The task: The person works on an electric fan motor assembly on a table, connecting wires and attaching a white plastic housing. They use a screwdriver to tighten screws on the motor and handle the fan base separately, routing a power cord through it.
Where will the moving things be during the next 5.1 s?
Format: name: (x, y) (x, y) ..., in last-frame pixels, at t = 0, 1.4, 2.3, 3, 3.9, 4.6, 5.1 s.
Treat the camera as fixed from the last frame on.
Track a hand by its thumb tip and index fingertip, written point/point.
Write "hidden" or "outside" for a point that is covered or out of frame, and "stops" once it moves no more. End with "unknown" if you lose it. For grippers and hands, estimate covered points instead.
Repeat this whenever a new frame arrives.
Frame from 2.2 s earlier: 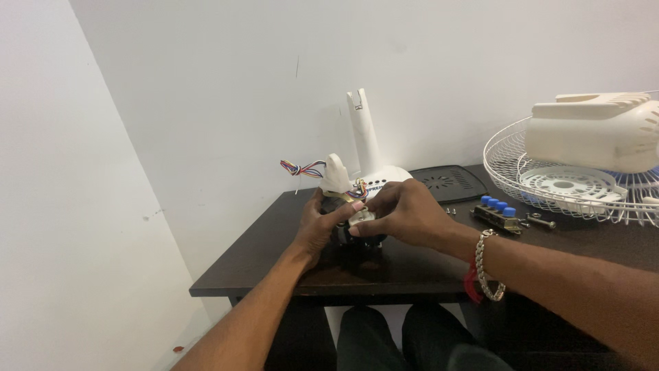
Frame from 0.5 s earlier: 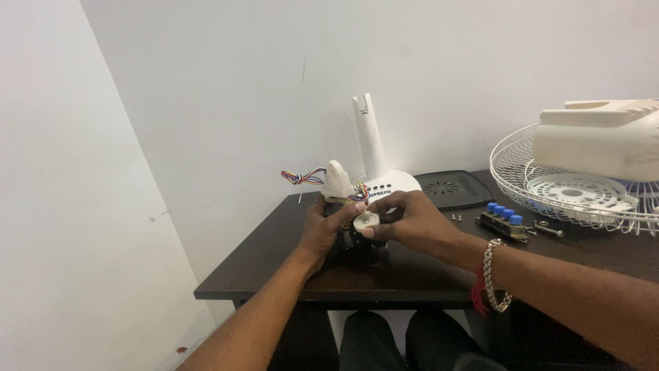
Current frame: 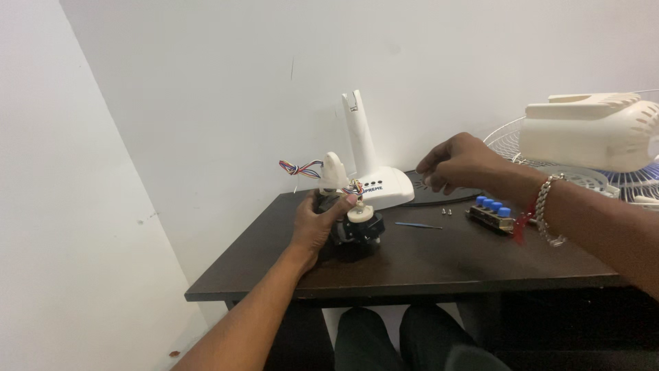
small metal screw: hidden hidden (443, 147) (362, 186) (365, 198) hidden hidden
right hand: (432, 181)/(425, 172) (492, 184)/(482, 183) (456, 147)/(450, 151) (371, 191)/(370, 189) (377, 202)/(368, 194) (368, 198)/(354, 194) (361, 203)/(365, 198)

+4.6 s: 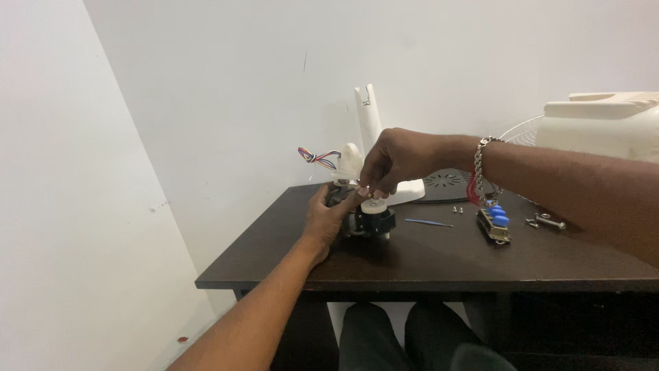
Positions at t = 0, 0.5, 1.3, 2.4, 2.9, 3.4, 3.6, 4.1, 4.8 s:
right hand: (379, 195)/(365, 190) (372, 199)/(375, 194) (379, 191)/(370, 188) (380, 189)/(375, 188) (369, 193)/(381, 195) (376, 193)/(375, 194) (376, 190)/(372, 191) (374, 194)/(372, 191) (372, 195)/(386, 197)

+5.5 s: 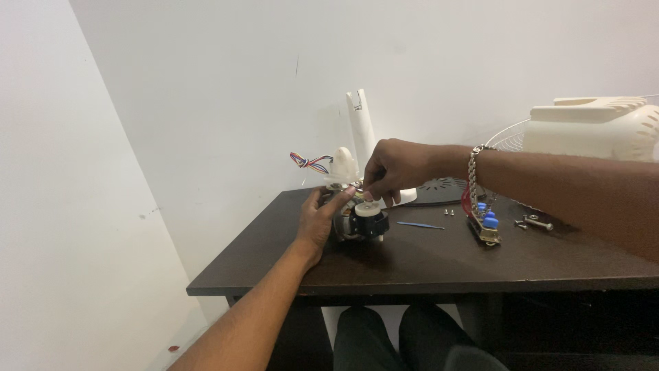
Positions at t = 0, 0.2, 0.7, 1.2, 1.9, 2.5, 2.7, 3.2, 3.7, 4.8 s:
right hand: (367, 195)/(373, 196) (369, 187)/(367, 188) (372, 195)/(370, 196) (374, 195)/(370, 191) (373, 199)/(368, 195) (371, 195)/(359, 192) (374, 197)/(365, 192) stops

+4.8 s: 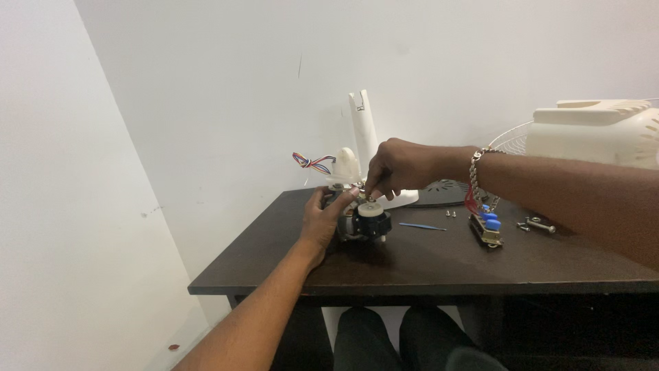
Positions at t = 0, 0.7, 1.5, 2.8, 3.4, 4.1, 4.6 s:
right hand: (374, 196)/(370, 195) (370, 201)/(383, 203) (377, 200)/(373, 198) (374, 200)/(377, 200) (372, 202)/(363, 197) stops

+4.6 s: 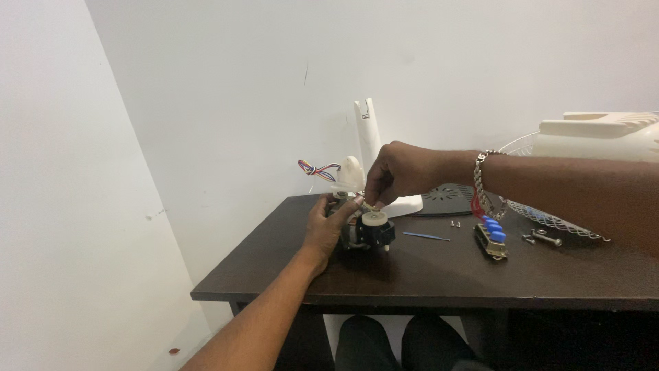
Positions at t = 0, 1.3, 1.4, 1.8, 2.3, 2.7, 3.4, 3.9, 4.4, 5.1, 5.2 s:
thin blue screwdriver: (426, 236) (426, 236) (426, 236) (426, 236) (426, 236) (426, 236) (426, 236) (442, 248) (430, 244) (426, 246) (423, 247)
right hand: (378, 206)/(369, 204) (373, 212)/(372, 207) (371, 208)/(366, 207) (381, 198)/(366, 201) (377, 210)/(383, 209) (380, 203)/(381, 206) (409, 213)/(422, 217) (425, 249)/(443, 241) (414, 220)/(418, 219) (427, 248)/(434, 244) (431, 248)/(438, 242)

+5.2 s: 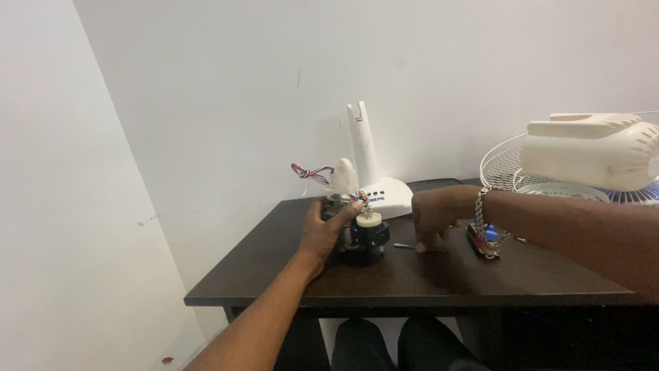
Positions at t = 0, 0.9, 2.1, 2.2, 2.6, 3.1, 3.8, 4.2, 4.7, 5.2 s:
thin blue screwdriver: (417, 247) (384, 171) (368, 183) (368, 182) (370, 182) (368, 183) stops
right hand: (425, 248)/(431, 242) (379, 169)/(381, 179) (364, 172)/(362, 178) (364, 173)/(362, 179) (366, 171)/(364, 181) (362, 174)/(360, 179) (365, 173)/(363, 169) (364, 177)/(364, 167) (371, 173)/(362, 170) (363, 172)/(358, 180)

